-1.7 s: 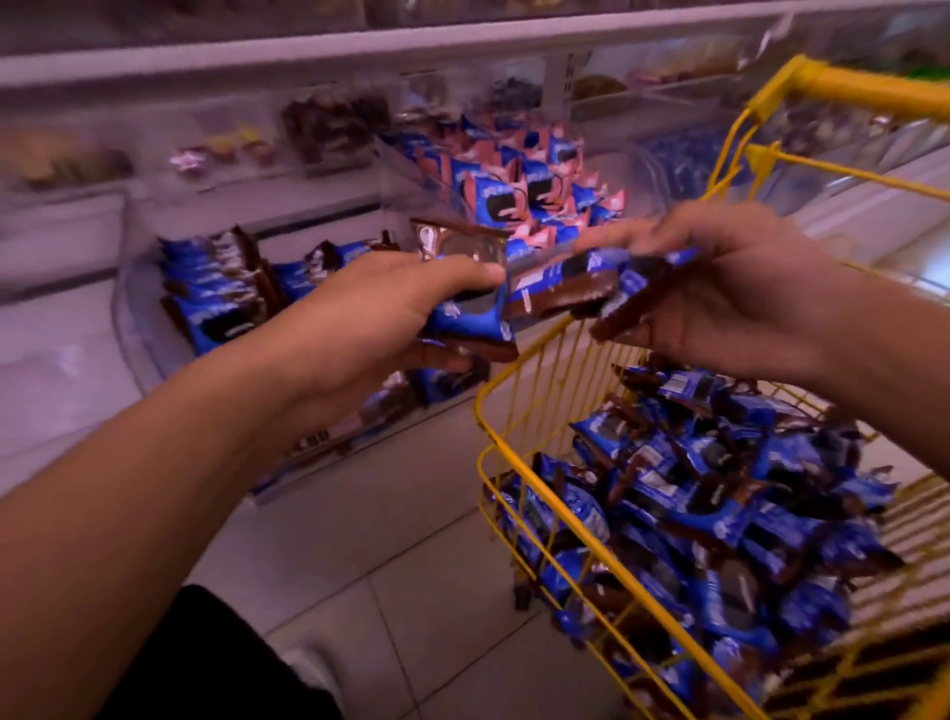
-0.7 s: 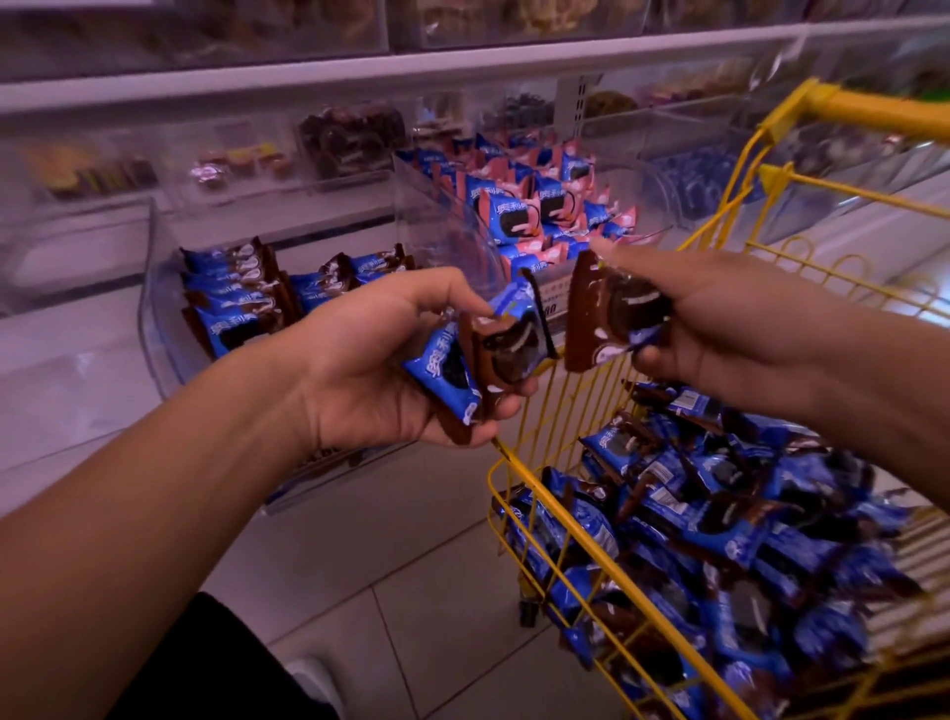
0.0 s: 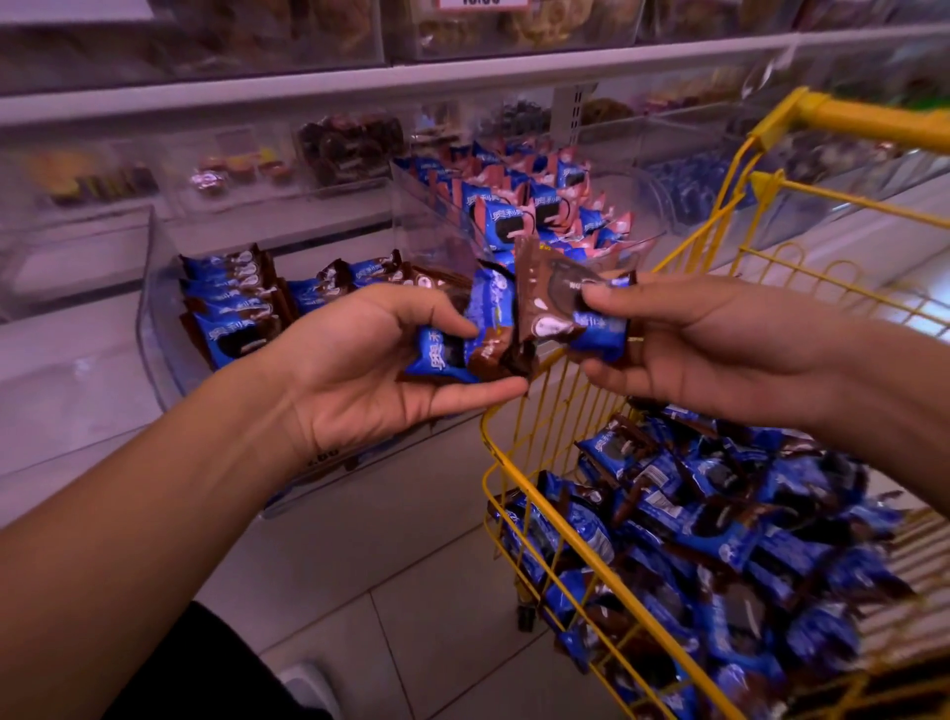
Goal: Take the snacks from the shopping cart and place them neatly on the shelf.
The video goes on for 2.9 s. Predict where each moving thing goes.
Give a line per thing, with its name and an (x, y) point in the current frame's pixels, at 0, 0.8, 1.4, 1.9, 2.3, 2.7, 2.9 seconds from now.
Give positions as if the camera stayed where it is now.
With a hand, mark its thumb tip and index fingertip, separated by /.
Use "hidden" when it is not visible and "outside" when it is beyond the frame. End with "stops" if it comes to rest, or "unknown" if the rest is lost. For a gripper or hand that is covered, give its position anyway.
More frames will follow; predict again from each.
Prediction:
bunch of blue and brown snack packets: (517, 319) (517, 352) (523, 349) (388, 331) (258, 248) (237, 340) (259, 352)
left hand: (473, 345)/(529, 316) (517, 274)/(565, 384) (475, 370)/(556, 334) (393, 423)/(437, 312) (195, 257)/(148, 182) (216, 318)/(209, 294) (246, 370)/(212, 349)
right hand: (589, 303)/(547, 291) (575, 364)/(546, 282) (613, 374)/(566, 306) (429, 375)/(362, 241) (272, 294)/(259, 246) (236, 384)/(220, 307) (248, 392)/(214, 306)

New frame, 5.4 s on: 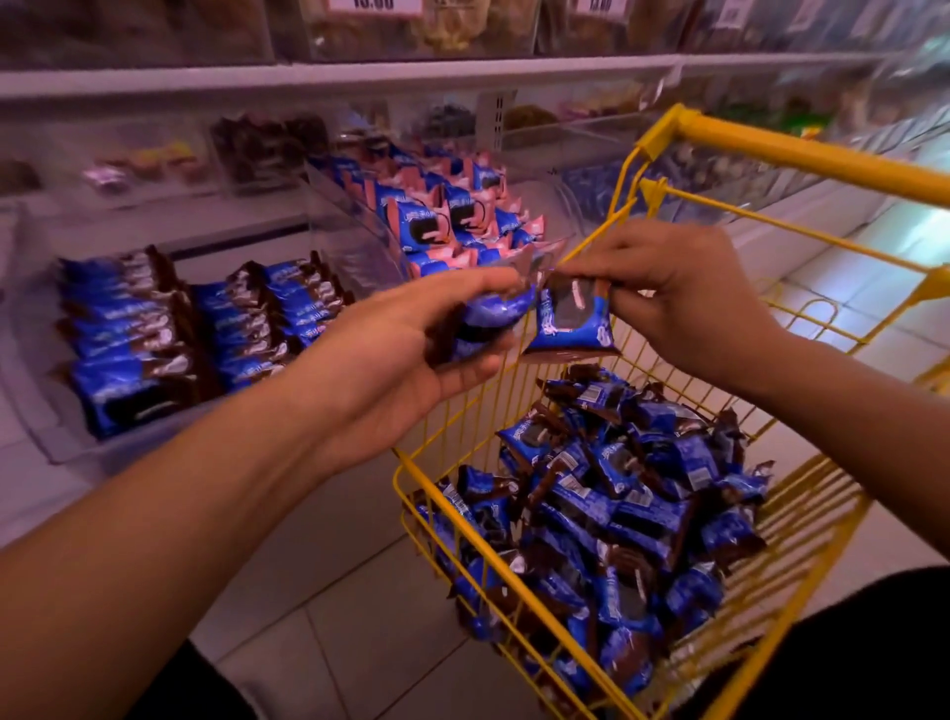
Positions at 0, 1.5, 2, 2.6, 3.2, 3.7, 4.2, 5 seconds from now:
blue and brown snack packet: (490, 312) (457, 323) (441, 308) (162, 233) (169, 377) hidden hidden hidden
blue and brown snack packet: (572, 315) (534, 266) (518, 272) (302, 210) (259, 238) (207, 228) (198, 244) (210, 259)
left hand: (494, 285)/(518, 276) (478, 323)/(484, 289) (463, 324)/(456, 268) (176, 301)/(178, 209) (149, 408)/(172, 372) (225, 359)/(153, 295) (228, 312)/(142, 268) (427, 310)/(417, 310)
right hand: (597, 288)/(564, 258) (562, 253)/(547, 247) (524, 272)/(514, 260) (321, 230)/(284, 175) (282, 232)/(264, 216) (232, 240)/(216, 212) (210, 256)/(192, 235) (493, 347)/(513, 342)

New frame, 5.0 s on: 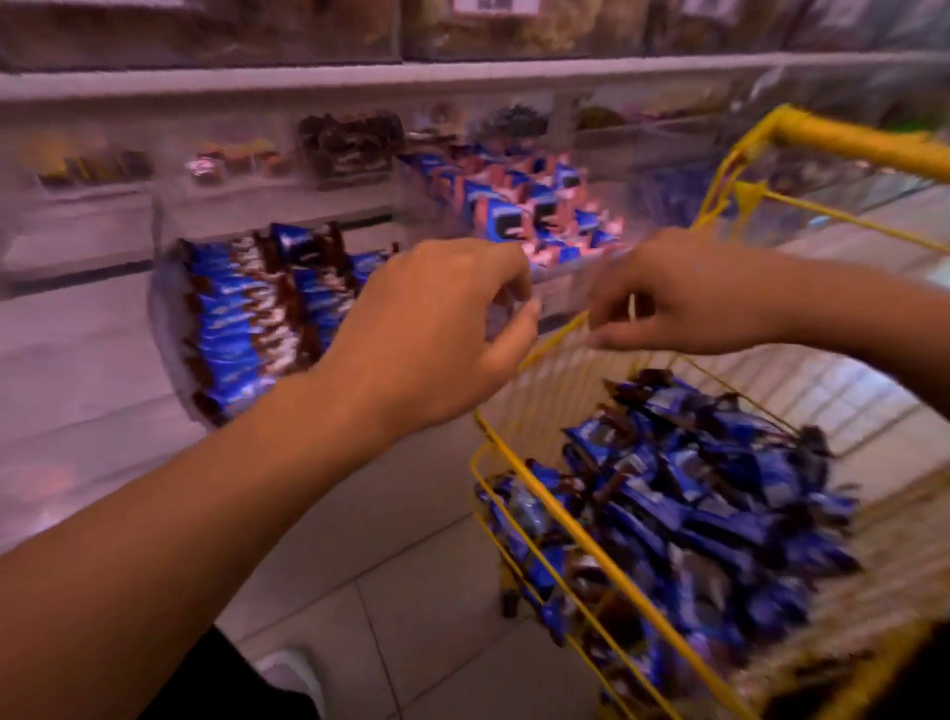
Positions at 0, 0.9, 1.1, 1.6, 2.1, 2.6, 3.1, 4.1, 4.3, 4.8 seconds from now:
bunch of blue and brown snack packets: hidden hidden hidden (645, 420) (619, 363) (642, 404) (624, 361) (628, 332) (620, 349) (588, 364)
left hand: (549, 302)/(531, 302) (618, 479)/(628, 433) (610, 476)/(589, 441) (626, 448)/(612, 421) (633, 355)/(640, 358) (629, 359)/(623, 411) (607, 288)/(665, 356) (617, 407)/(629, 325) (602, 341)/(649, 327) (561, 387)/(581, 283)
right hand: (591, 344)/(609, 341) (698, 494)/(646, 406) (700, 474)/(679, 443) (686, 442)/(679, 446) (669, 465)/(652, 458) (697, 385)/(685, 380) (603, 315)/(601, 296) (667, 327)/(619, 272) (658, 373)/(602, 290) (640, 426)/(558, 295)

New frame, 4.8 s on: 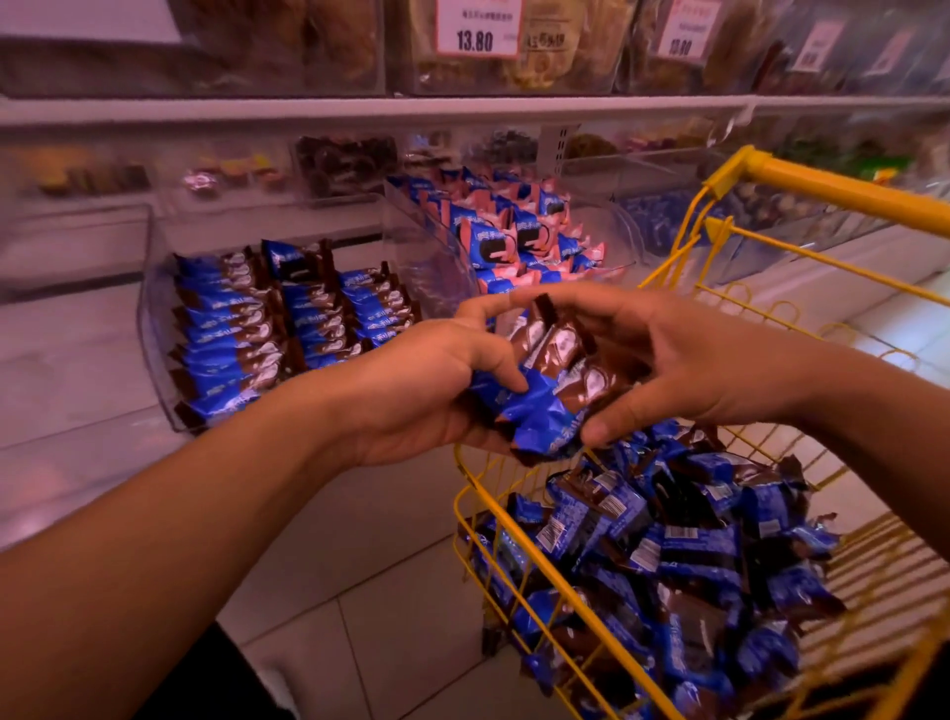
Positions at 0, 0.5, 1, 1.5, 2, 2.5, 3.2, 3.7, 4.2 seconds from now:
bunch of blue and brown snack packets: (546, 383) (325, 248) (302, 271) (285, 269) (290, 267) stops
bunch of blue and brown snack packets: hidden hidden hidden hidden hidden hidden (609, 454) (637, 397) (577, 339)
left hand: (522, 405)/(547, 305) (274, 270)/(236, 259) (293, 316)/(270, 288) (295, 320)/(260, 290) (327, 267)/(299, 285) (641, 509)/(600, 475) (578, 521)/(572, 494) (605, 388)/(582, 389) (525, 398)/(518, 306)
right hand: (594, 443)/(522, 316) (321, 268)/(336, 252) (299, 308)/(325, 232) (313, 299)/(296, 282) (404, 241)/(369, 230) (637, 417)/(688, 402) (625, 437)/(620, 428) (694, 386)/(652, 360) (660, 339)/(601, 292)

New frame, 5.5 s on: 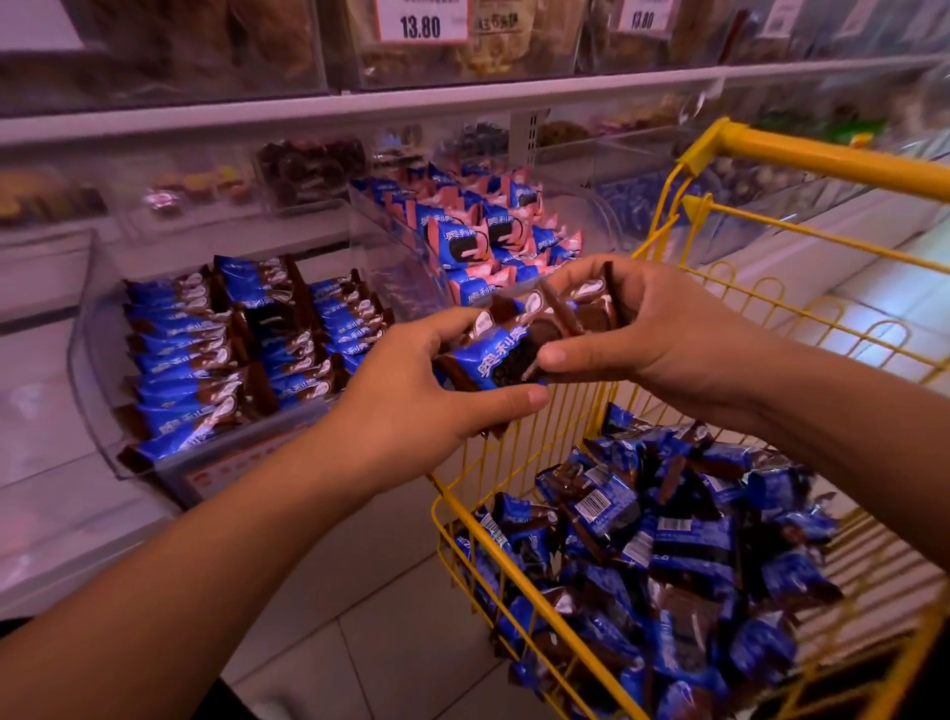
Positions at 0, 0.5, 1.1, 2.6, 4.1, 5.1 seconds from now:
bunch of blue and brown snack packets: (522, 338) (525, 304) (500, 323) (283, 310) (283, 323) (283, 323)
bunch of blue and brown snack packets: hidden hidden hidden hidden (657, 533) (599, 441)
left hand: (546, 396)/(529, 343) (513, 363)/(481, 296) (514, 391)/(478, 284) (255, 333)/(214, 351) (657, 625)/(587, 576) (570, 412)/(573, 412)
right hand: (551, 368)/(541, 297) (609, 282)/(576, 253) (570, 330)/(534, 281) (285, 351)/(264, 261) (700, 543)/(652, 474) (661, 471)/(654, 457)

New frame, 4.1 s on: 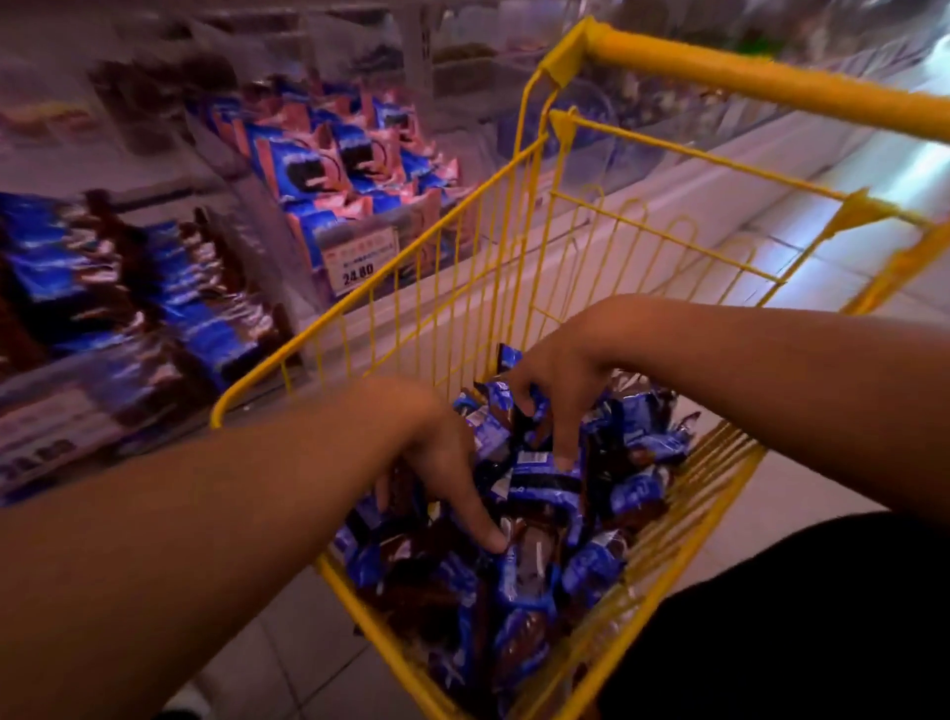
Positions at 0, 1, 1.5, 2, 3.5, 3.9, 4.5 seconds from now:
bunch of blue and brown snack packets: (520, 468) (435, 379) (406, 303) (362, 319) (304, 237) (97, 166) (81, 309)
left hand: (505, 556)/(455, 516) (385, 348)/(386, 348) (341, 335)/(374, 299) (347, 308)/(371, 308) (246, 251)/(211, 154) outside (7, 305)/outside
right hand: (555, 472)/(526, 411) (512, 405)/(505, 392) (417, 276)/(397, 272) (347, 295)/(307, 266) (307, 260)/(330, 241) (69, 194)/(86, 185) (114, 346)/(41, 251)

